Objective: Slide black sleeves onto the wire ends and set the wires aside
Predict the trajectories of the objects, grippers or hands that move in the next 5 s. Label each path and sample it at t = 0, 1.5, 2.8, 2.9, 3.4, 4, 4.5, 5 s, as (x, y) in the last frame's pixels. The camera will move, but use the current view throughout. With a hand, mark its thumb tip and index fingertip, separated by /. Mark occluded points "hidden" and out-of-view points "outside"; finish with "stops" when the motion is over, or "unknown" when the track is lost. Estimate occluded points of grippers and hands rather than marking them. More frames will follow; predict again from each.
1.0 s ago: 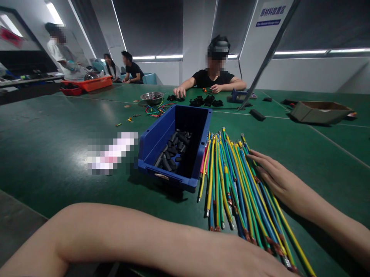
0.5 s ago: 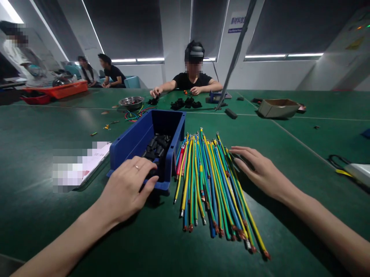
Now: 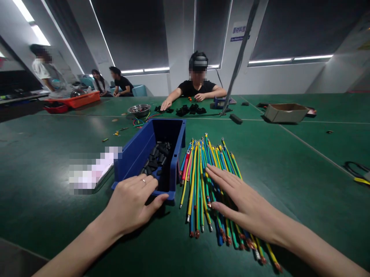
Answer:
short yellow-green wire: hidden (220, 173) (239, 167) (240, 167) (234, 167) (240, 166) (239, 167) (225, 194)
black sleeve: hidden hidden hidden hidden hidden hidden (189, 178) (193, 194)
left hand: (165, 190)/(154, 196) (155, 166)/(156, 171) (176, 202)/(153, 206) (175, 196)/(150, 202) (174, 186)/(150, 199) (162, 146)/(161, 148) (199, 186)/(191, 172) (204, 201)/(196, 191)
right hand: (211, 206)/(204, 172) (229, 162)/(217, 170) unknown

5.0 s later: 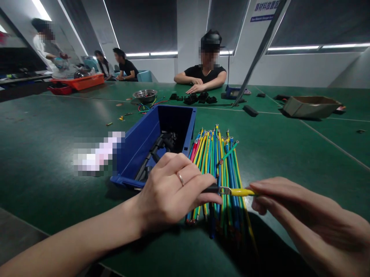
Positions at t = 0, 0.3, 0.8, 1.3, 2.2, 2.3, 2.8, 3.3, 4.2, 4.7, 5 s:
short yellow-green wire: (247, 192) (246, 191) (242, 198) (237, 202) (242, 194) (243, 195) (242, 200) (243, 198) (246, 197) (248, 202) (248, 200)
black sleeve: (209, 189) (210, 190) (211, 196) (213, 200) (229, 192) (229, 192) (232, 198) (232, 196) (233, 194) (235, 200) (236, 198)
left hand: (225, 199)/(212, 186) (225, 196)/(214, 185) (228, 203)/(214, 192) (229, 206)/(217, 195) (209, 187)/(212, 184) (211, 188)/(214, 184) (216, 197)/(216, 190) (217, 196)/(217, 189) (215, 190)/(217, 183) (220, 198)/(219, 192) (218, 194)/(219, 190)
right hand: (254, 199)/(247, 191) (254, 197)/(246, 190) (249, 206)/(243, 198) (245, 207)/(237, 200) (255, 201)/(251, 192) (256, 201)/(251, 193) (252, 204)/(246, 199) (253, 201)/(246, 198) (252, 201)/(244, 196) (248, 203)/(245, 199) (249, 206)/(248, 200)

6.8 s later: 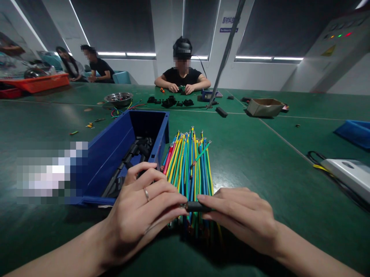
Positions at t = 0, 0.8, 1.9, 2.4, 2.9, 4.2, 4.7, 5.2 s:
short yellow-green wire: (209, 208) (206, 203) (197, 203) (220, 168) (235, 155) (235, 154) (240, 150) (265, 152)
black sleeve: (199, 207) (197, 201) (189, 201) (214, 165) (230, 151) (232, 147) (235, 146) (260, 147)
left hand: (184, 199)/(188, 204) (185, 201)/(187, 205) (174, 196)/(180, 201) (173, 200)/(188, 190) (219, 248)/(217, 212) (218, 249)/(219, 215) (219, 252)/(219, 216) (213, 244)/(218, 216)
right hand: (208, 212)/(197, 201) (206, 216)/(197, 202) (211, 202)/(197, 199) (227, 173)/(217, 165) (231, 160)/(234, 155) (233, 160)/(241, 165) (241, 162)/(245, 157) (268, 165)/(272, 159)

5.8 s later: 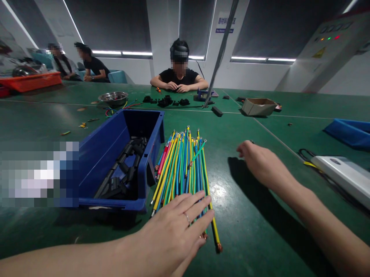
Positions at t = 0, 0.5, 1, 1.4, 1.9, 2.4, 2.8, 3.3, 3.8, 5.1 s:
short yellow-green wire: (197, 153) (205, 152) (209, 150) (212, 153) (207, 157) (201, 156) (199, 154) stops
left hand: (200, 239)/(215, 216) (209, 251)/(219, 221) (217, 236)/(216, 215) (215, 237)/(215, 210) (213, 228)/(213, 205) (213, 229)/(212, 206) (214, 229)/(213, 206) (214, 231)/(212, 207) (213, 233)/(212, 207) (136, 166)/(138, 167)
right hand: (233, 158)/(235, 150) (203, 169)/(197, 164) (209, 164)/(209, 161) (215, 162)/(209, 155) (210, 168)/(202, 158) (209, 176)/(199, 158) (209, 166)/(200, 157) (212, 159)/(210, 163) (213, 156)/(206, 161) (210, 167)/(206, 160)

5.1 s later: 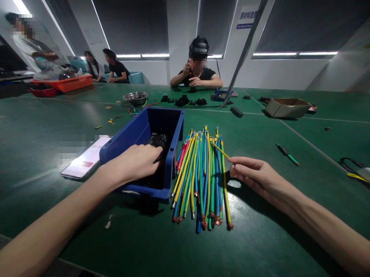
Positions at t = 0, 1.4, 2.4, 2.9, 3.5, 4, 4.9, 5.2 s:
black sleeve: hidden hidden hidden hidden (252, 270) (242, 232) (221, 211) (214, 198)
left hand: (159, 159)/(159, 161) (160, 173)/(157, 178) (156, 140)/(155, 140) (252, 253)/(245, 257) outside (239, 230)/(220, 260) (223, 197)/(231, 196) (223, 197)/(226, 202)

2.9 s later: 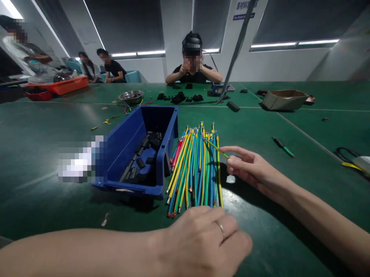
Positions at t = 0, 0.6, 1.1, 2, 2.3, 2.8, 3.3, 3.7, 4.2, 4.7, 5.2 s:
short yellow-green wire: (217, 147) (219, 148) (222, 148) (221, 148) (221, 149) (222, 152) (220, 149) (218, 159) (221, 160) (229, 162) (238, 174)
black sleeve: hidden (242, 259) (231, 223) (214, 205) (206, 192) (204, 189) (208, 185) (207, 181) (201, 178) (207, 178) (210, 179)
left hand: (243, 243)/(237, 248) (255, 274)/(228, 267) (227, 221)/(211, 250) (215, 191)/(224, 190) (215, 191)/(219, 196) (218, 185)/(214, 199) (212, 179)/(212, 196) (209, 176)/(212, 189) (204, 169)/(203, 190) (206, 176)/(216, 183) (211, 180)/(221, 172)

